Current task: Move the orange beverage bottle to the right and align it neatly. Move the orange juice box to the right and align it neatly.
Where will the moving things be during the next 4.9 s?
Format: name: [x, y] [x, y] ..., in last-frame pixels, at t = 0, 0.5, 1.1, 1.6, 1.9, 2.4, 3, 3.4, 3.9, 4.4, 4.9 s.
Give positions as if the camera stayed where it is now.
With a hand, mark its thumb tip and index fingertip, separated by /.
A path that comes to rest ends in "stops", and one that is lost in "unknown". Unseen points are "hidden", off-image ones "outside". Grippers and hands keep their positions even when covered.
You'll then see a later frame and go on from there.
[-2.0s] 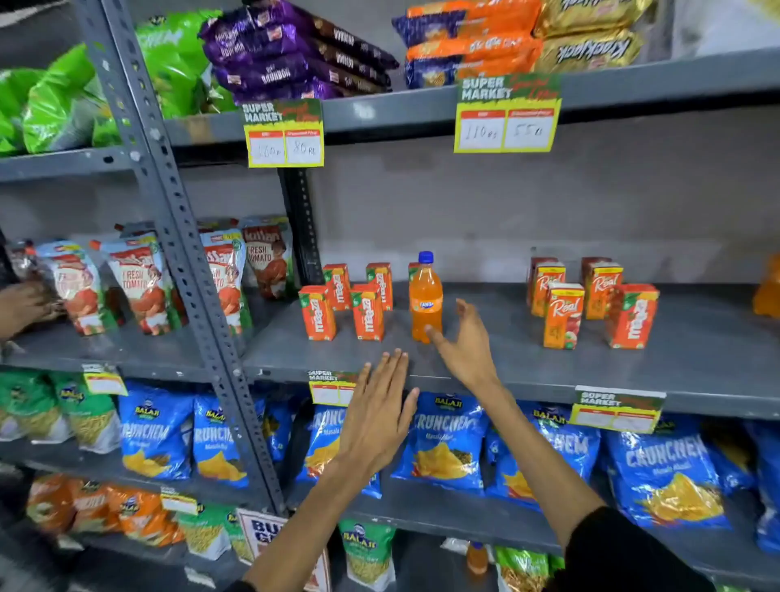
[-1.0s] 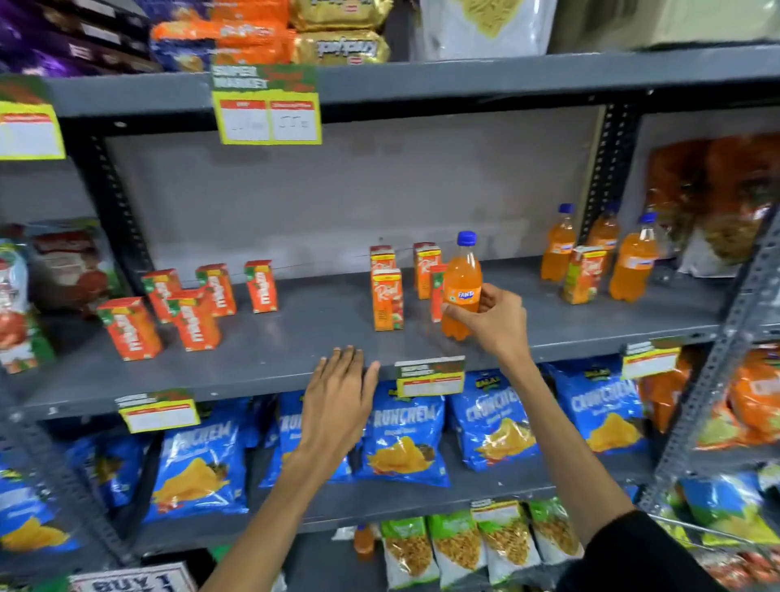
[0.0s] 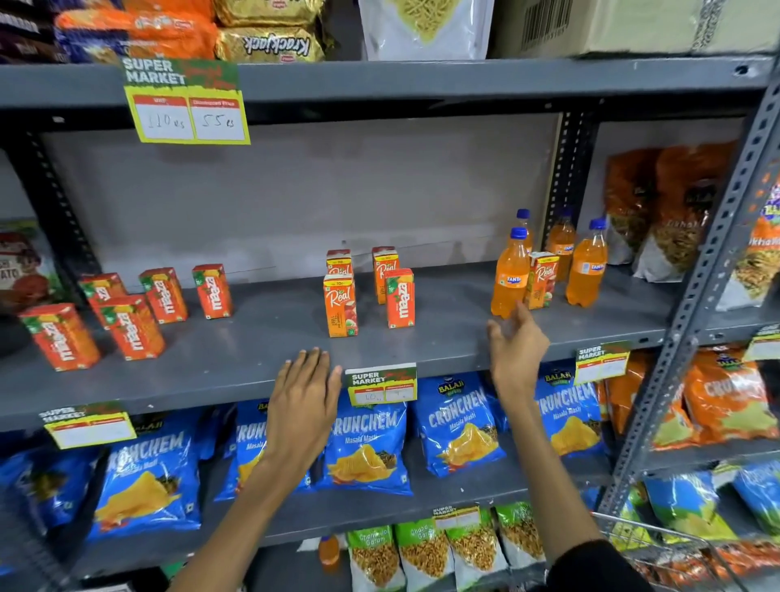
red-orange Maaza juice box: [400, 298] [401, 296] [326, 318] [198, 318] stops
orange Real juice box: [541, 280] [541, 280] [541, 280] [541, 280] [541, 280] [541, 280] [541, 276] [547, 281] [455, 299] [396, 296] [396, 297]
left hand: [335, 372]/[320, 364] [326, 375]/[310, 365] [268, 388]/[254, 372] [190, 404]/[182, 383] [189, 403]/[180, 381] [295, 393]/[282, 369] [397, 371]/[376, 350] [398, 372]/[378, 350] [383, 373]/[361, 354] [370, 370]/[352, 350] [351, 377]/[338, 352]
right hand: [491, 324]/[510, 305] [381, 311]/[407, 305] [307, 333]/[332, 328] [172, 335]/[207, 324] [169, 334]/[214, 315] [389, 326]/[388, 325] [529, 299]/[557, 283] [531, 298]/[552, 292] [439, 322]/[469, 307] [379, 318]/[412, 301] [378, 321]/[401, 305]

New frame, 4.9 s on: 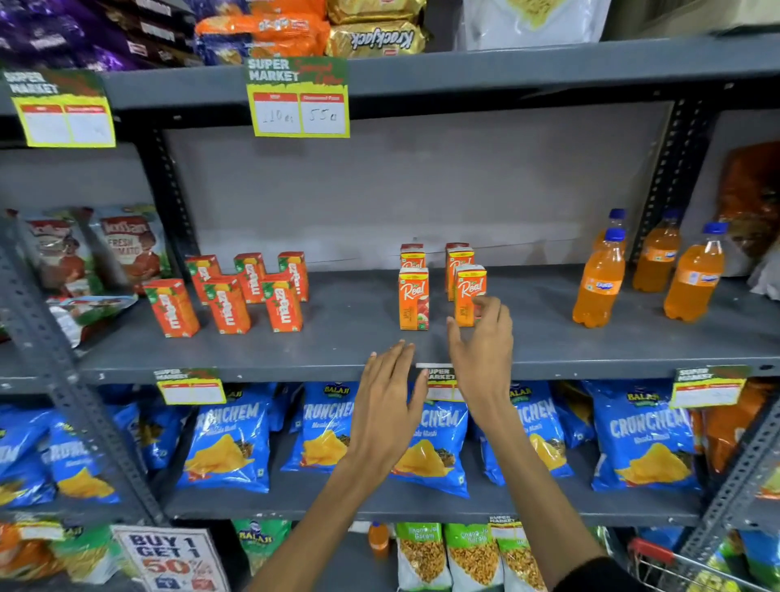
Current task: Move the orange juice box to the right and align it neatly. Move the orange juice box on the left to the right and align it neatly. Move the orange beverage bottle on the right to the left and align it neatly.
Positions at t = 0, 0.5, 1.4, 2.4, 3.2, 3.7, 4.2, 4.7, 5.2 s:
orange Fanta bottle: [600, 281] [600, 281] [600, 281] [600, 281] [600, 281] [600, 281] [600, 281] [614, 273] [638, 273]
left hand: [422, 372]/[409, 346] [222, 341]/[208, 329] [233, 323]/[207, 317] [384, 322]/[366, 308] [428, 321]/[394, 308] [447, 309]/[410, 295] [606, 312]/[572, 288] [633, 311]/[600, 292] [660, 308]/[618, 288]
right hand: [451, 319]/[477, 304] [286, 328]/[305, 314] [257, 327]/[292, 310] [438, 311]/[446, 298] [447, 320]/[479, 306] [472, 312]/[497, 300] [674, 295]/[712, 284] [670, 305]/[690, 300] [671, 304]/[692, 295]

